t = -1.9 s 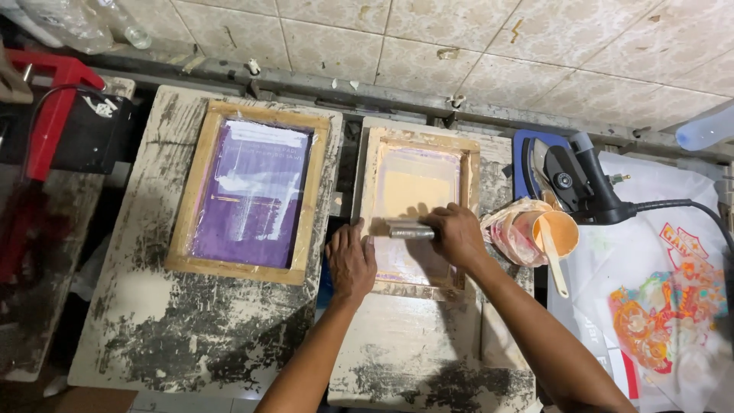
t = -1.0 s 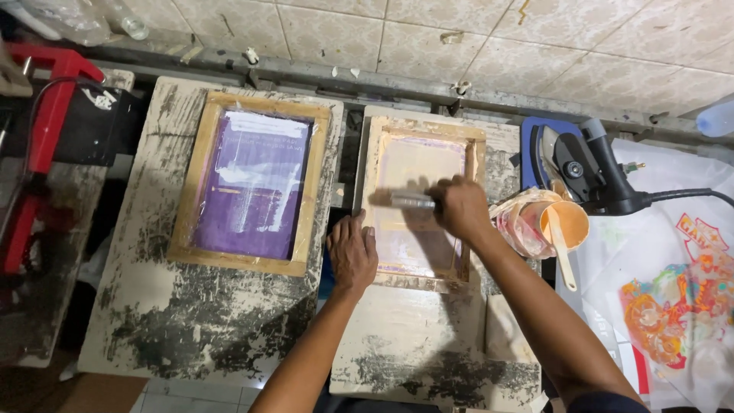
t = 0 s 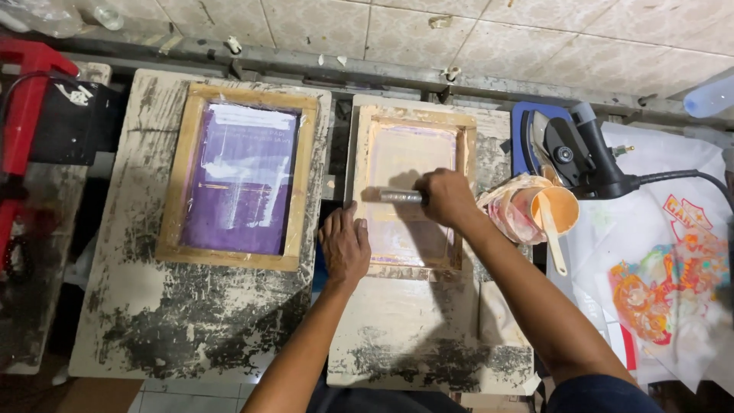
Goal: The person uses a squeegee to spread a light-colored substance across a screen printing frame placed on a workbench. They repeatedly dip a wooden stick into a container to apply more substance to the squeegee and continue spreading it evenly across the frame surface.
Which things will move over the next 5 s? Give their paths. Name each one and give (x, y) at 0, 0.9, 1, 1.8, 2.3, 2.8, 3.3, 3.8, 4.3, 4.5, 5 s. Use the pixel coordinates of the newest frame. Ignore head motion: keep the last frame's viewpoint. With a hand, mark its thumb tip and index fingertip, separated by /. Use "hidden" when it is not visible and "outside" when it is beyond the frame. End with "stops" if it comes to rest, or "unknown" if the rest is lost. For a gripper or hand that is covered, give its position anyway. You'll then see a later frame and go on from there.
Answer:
dark-handled squeegee: (399, 196) (403, 154) (402, 143) (401, 184) (405, 150) (406, 177) (404, 176) (398, 201) (401, 167) (403, 203) (402, 188)
right hand: (428, 205)/(429, 202) (433, 167)/(435, 164) (428, 152)/(428, 149) (416, 196)/(419, 193) (430, 159)/(433, 155) (433, 187)/(430, 185) (428, 184)/(431, 186) (424, 207)/(424, 205) (415, 172)/(413, 169) (425, 210)/(422, 205) (425, 198)/(425, 196)

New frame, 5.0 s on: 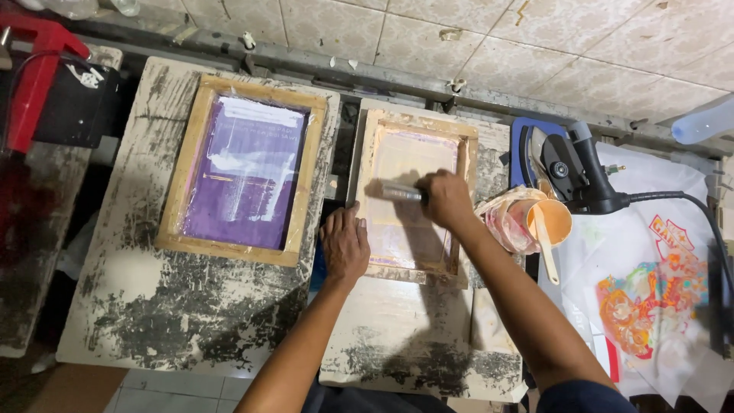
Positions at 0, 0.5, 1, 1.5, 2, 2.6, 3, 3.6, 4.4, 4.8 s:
dark-handled squeegee: (403, 192) (421, 208) (410, 224) (413, 167) (418, 133) (454, 179) (435, 217) (408, 196) stops
flat wooden spatula stick: (546, 243) (546, 243) (546, 243) (546, 243) (546, 243) (546, 243) (546, 243) (539, 237) (487, 266) (486, 263)
left hand: (361, 220)/(357, 204) (361, 220)/(359, 203) (360, 220)/(360, 202) (358, 216)/(360, 200) (361, 218)/(361, 201) (410, 256)/(407, 248) (416, 214)/(415, 218) (388, 175)/(382, 177) (397, 177)/(390, 173) (396, 174)/(384, 170)
right hand: (425, 202)/(425, 200) (438, 231)/(438, 214) (420, 238)/(420, 224) (429, 182)/(429, 166) (436, 150)/(438, 131) (450, 188)/(458, 184) (407, 252)/(422, 241) (531, 255)/(549, 244) (520, 287)/(508, 281) (518, 284)/(508, 275)

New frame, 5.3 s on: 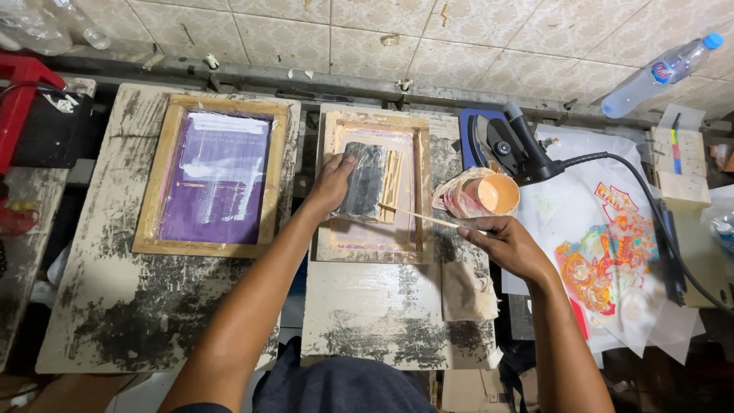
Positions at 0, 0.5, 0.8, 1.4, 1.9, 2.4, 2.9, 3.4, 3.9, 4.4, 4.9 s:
dark-handled squeegee: (369, 181) (367, 191) (362, 200) (326, 187) (326, 189) (329, 189) (344, 189) (349, 192) (351, 203) (333, 201) (331, 200)
flat wooden spatula stick: (434, 219) (435, 195) (442, 181) (399, 180) (379, 184) (410, 198) (411, 221) (405, 226) (420, 199) (423, 184) (419, 186)
left hand: (352, 156)/(345, 156) (348, 163)/(338, 157) (343, 171)/(334, 165) (308, 169)/(304, 164) (307, 169)/(303, 164) (306, 171)/(307, 169) (314, 180)/(327, 192) (326, 179)/(334, 193) (348, 181)/(354, 200) (326, 187)/(336, 194) (316, 184)/(324, 189)
right hand: (458, 232)/(452, 223) (453, 206)/(451, 198) (451, 193)/(453, 183) (412, 198)/(414, 190) (395, 224)/(389, 203) (419, 232)/(415, 208) (440, 247)/(430, 235) (432, 248)/(423, 240) (440, 219)/(435, 209) (432, 206)/(438, 187) (413, 217)/(414, 199)

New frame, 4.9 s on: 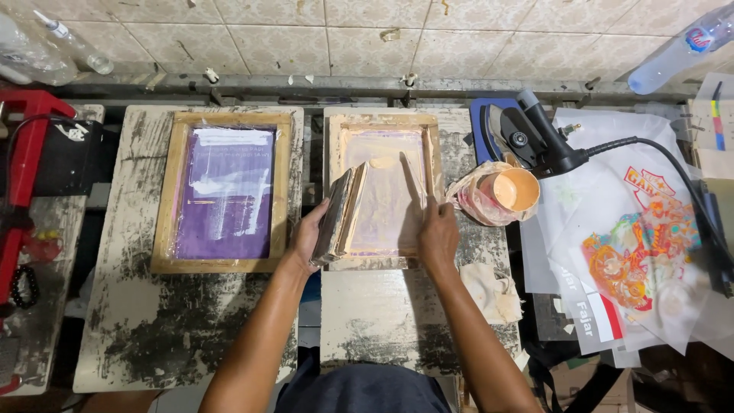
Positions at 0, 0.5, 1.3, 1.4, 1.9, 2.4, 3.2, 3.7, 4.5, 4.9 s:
dark-handled squeegee: (341, 215) (340, 212) (334, 213) (333, 214) (330, 209) (340, 206) (356, 207) (362, 210) (363, 206) (370, 212)
flat wooden spatula stick: (431, 190) (413, 195) (406, 207) (395, 205) (382, 194) (420, 215) (419, 214) (417, 221) (397, 269) (438, 215)
left hand: (323, 199)/(333, 203) (317, 198)/(327, 203) (310, 202)/(322, 212) (308, 203)/(319, 214) (305, 199)/(316, 210) (313, 196)/(324, 204) (332, 194)/(342, 204) (337, 197)/(348, 209) (351, 199)/(357, 200) (366, 196)/(372, 209)
right hand: (427, 223)/(427, 204) (420, 240)/(420, 215) (419, 232)/(417, 221) (408, 231)/(412, 211) (401, 216)/(394, 207) (448, 247)/(444, 245) (443, 243)/(434, 234) (436, 246)/(430, 230) (421, 290)/(413, 270) (456, 241)/(447, 229)

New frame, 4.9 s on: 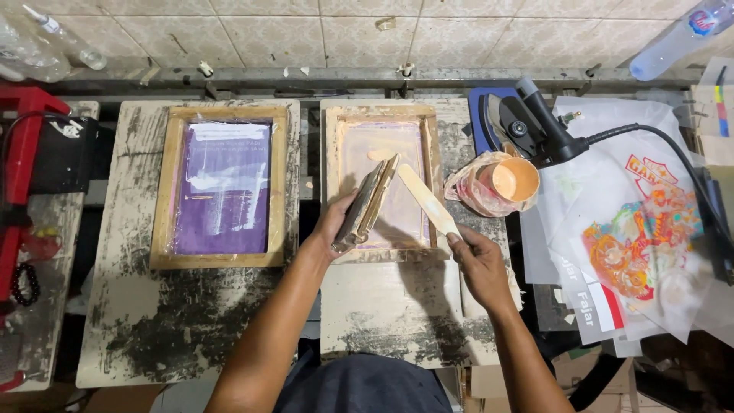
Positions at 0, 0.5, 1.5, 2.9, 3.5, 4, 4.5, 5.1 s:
dark-handled squeegee: (366, 205) (361, 209) (365, 213) (342, 219) (335, 219) (330, 217) stops
flat wooden spatula stick: (434, 206) (444, 191) (415, 223) (418, 193) (408, 194) (382, 186) (390, 207) (406, 199)
left hand: (361, 189)/(368, 202) (357, 187)/(367, 199) (354, 194)/(364, 202) (336, 205)/(347, 207) (316, 204)/(326, 205) (321, 200)/(334, 200) (316, 195)/(332, 196) (314, 198)/(328, 198)
right hand: (451, 232)/(442, 220) (469, 218)/(457, 208) (443, 251)/(436, 240) (445, 228)/(436, 205) (429, 224)/(427, 207) (411, 210)/(401, 198) (416, 227)/(407, 215) (415, 223)/(414, 213)

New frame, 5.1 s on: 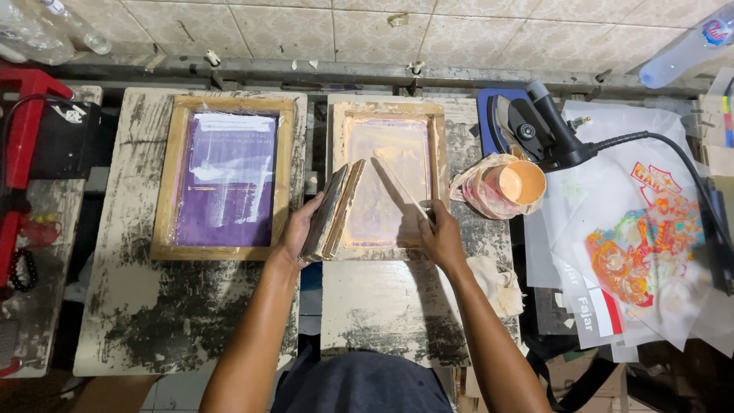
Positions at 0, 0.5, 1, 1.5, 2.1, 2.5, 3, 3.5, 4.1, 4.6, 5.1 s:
dark-handled squeegee: (334, 210) (335, 212) (333, 212) (340, 211) (343, 210) (333, 210) (362, 209) (355, 192) (359, 192) stops
flat wooden spatula stick: (412, 198) (402, 198) (397, 198) (423, 195) (430, 202) (533, 210) (535, 202) (476, 221) (465, 251) stops
left hand: (321, 195)/(335, 195) (325, 195)/(339, 196) (323, 194)/(338, 194) (320, 197)/(330, 197) (316, 196)/(328, 198) (344, 202)/(386, 198) (340, 205)/(338, 192) (351, 204)/(335, 207) (357, 210)/(342, 218) (347, 221)/(348, 214) (352, 219)/(352, 212)
right hand: (420, 223)/(419, 212) (415, 214)/(415, 203) (409, 220)/(409, 219) (436, 222)/(438, 222) (447, 233)/(449, 229) (538, 237)/(547, 238) (546, 236)/(548, 233) (509, 251)/(500, 246) (503, 266)/(489, 255) (506, 268)/(491, 254) (510, 266)/(496, 251)

